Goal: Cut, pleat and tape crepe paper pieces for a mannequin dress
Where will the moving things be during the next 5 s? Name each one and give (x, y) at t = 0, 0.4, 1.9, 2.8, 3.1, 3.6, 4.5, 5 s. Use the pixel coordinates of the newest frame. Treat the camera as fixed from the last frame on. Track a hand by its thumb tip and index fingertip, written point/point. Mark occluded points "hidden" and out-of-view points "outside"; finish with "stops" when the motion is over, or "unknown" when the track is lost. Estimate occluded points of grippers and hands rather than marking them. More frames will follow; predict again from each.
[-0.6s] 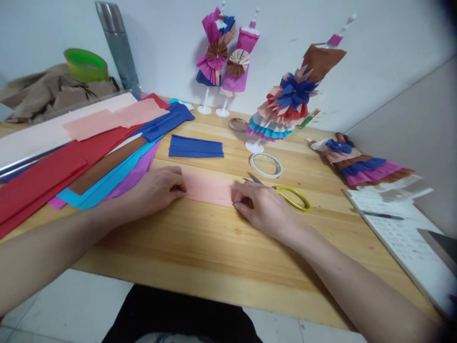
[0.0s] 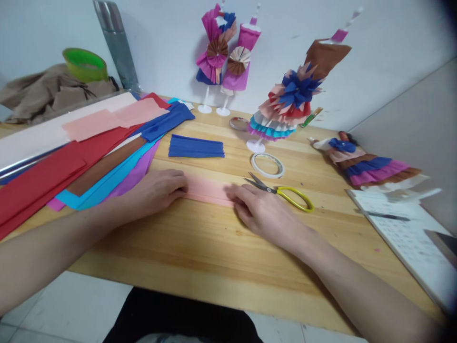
left hand: (184, 189)/(182, 196) (184, 189)/(184, 196) (183, 190)/(184, 192) (184, 187)/(181, 194) (180, 180)/(180, 189) (186, 188)/(187, 190) (182, 189)/(180, 198) (190, 200)/(184, 202)
right hand: (240, 202)/(227, 195) (235, 205)/(226, 199) (234, 204)/(241, 206) (235, 200)/(237, 204) (236, 194)/(234, 197) (231, 196)/(234, 201) (227, 205)/(224, 202) (227, 205)/(227, 211)

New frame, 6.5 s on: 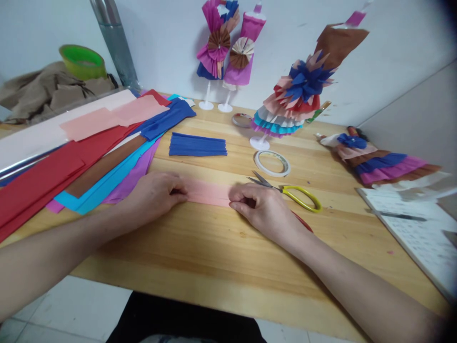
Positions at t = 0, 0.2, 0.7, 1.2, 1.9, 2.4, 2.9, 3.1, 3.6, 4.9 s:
peach-pink crepe paper strip: (208, 193) (207, 194) (210, 192) (209, 196) (209, 195) (209, 196) (211, 189) (209, 191) (209, 191) (220, 177)
left hand: (184, 193)/(186, 198) (184, 191)/(185, 197) (183, 186)/(181, 194) (184, 193)/(182, 199) (185, 192)/(185, 194) (181, 190)/(183, 195) (178, 179)/(180, 187) (184, 183)/(183, 191) (176, 183)/(177, 193) (219, 179)/(218, 190)
right hand: (234, 202)/(235, 207) (236, 200)/(235, 207) (235, 198)/(234, 203) (236, 202)/(238, 208) (236, 203)/(241, 207) (235, 200)/(240, 207) (238, 191)/(244, 201) (237, 193)/(240, 200) (237, 192)/(237, 198) (221, 178)/(218, 189)

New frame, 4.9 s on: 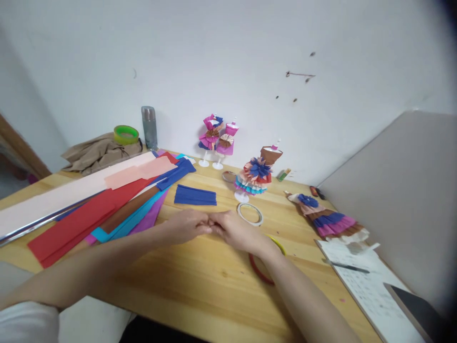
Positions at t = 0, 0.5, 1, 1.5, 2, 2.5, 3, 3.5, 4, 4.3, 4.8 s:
peach-pink crepe paper strip: (211, 225) (210, 226) (207, 221) (206, 214) (216, 193) (222, 174) (224, 179) (227, 178) (233, 178) (235, 176) (239, 178)
left hand: (210, 227)/(209, 234) (208, 226)/(202, 236) (193, 222)/(186, 230) (191, 214)/(180, 221) (201, 206)/(204, 205) (232, 183)/(228, 190) (228, 179)/(225, 187) (222, 172)/(219, 178) (223, 180)/(224, 163) (223, 173)/(218, 179) (225, 168)/(218, 181)
right hand: (211, 226)/(209, 234) (216, 225)/(217, 232) (222, 219)/(223, 225) (226, 216)/(230, 221) (230, 205)/(234, 209) (237, 193)/(241, 201) (236, 196)/(237, 186) (245, 187)/(247, 191) (257, 182)/(256, 187) (258, 183)/(253, 179) (268, 177)/(258, 176)

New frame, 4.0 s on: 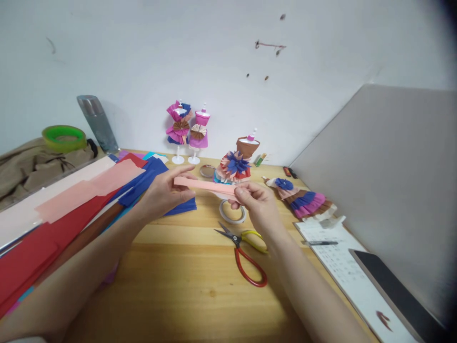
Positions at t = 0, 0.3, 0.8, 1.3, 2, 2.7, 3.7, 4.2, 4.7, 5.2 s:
peach-pink crepe paper strip: (207, 187) (209, 185) (213, 186) (210, 183) (213, 182) (212, 187) (212, 182) (213, 182) (215, 179) (214, 178)
left hand: (195, 193)/(194, 169) (193, 185)/(189, 191) (194, 179)/(190, 194) (188, 175)/(185, 191) (188, 178)/(184, 166) (195, 181)/(193, 179) (191, 180)/(185, 181) (188, 179)/(188, 177) (184, 180)/(186, 181) (188, 180)/(185, 182)
right hand: (234, 189)/(234, 193) (236, 191)/(230, 183) (246, 181)/(235, 178) (234, 190)/(236, 178) (241, 183)/(244, 189) (240, 185)/(240, 188) (238, 186)/(242, 189) (239, 187)/(246, 183) (244, 186)/(244, 184) (243, 185)/(246, 187)

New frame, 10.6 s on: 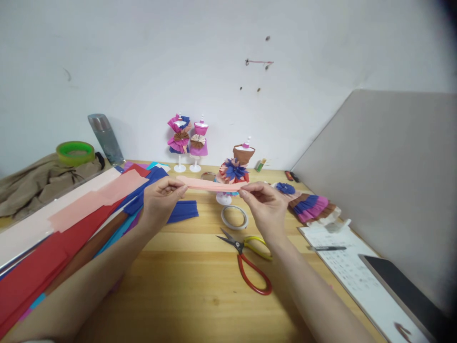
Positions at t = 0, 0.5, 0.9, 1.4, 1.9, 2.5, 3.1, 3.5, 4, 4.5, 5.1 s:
peach-pink crepe paper strip: (212, 186) (213, 185) (213, 186) (212, 186) (213, 188) (214, 188) (214, 189) (214, 190) (214, 196) (215, 202) (214, 205)
left hand: (186, 187)/(183, 189) (187, 188)/(184, 190) (189, 188)/(184, 189) (185, 188)/(183, 189) (184, 185)/(186, 189) (189, 187)/(185, 188) (189, 190)/(185, 190) (190, 190)/(186, 183) (188, 194)/(192, 198) (184, 205)/(192, 210) (202, 211)/(187, 214)
right hand: (240, 190)/(242, 192) (239, 191)/(242, 192) (239, 190)/(242, 192) (241, 189)/(239, 187) (242, 190)/(240, 191) (241, 190)/(243, 192) (240, 190)/(246, 192) (243, 189)/(242, 182) (239, 192)/(236, 197) (237, 194)/(239, 201) (230, 201)/(231, 206)

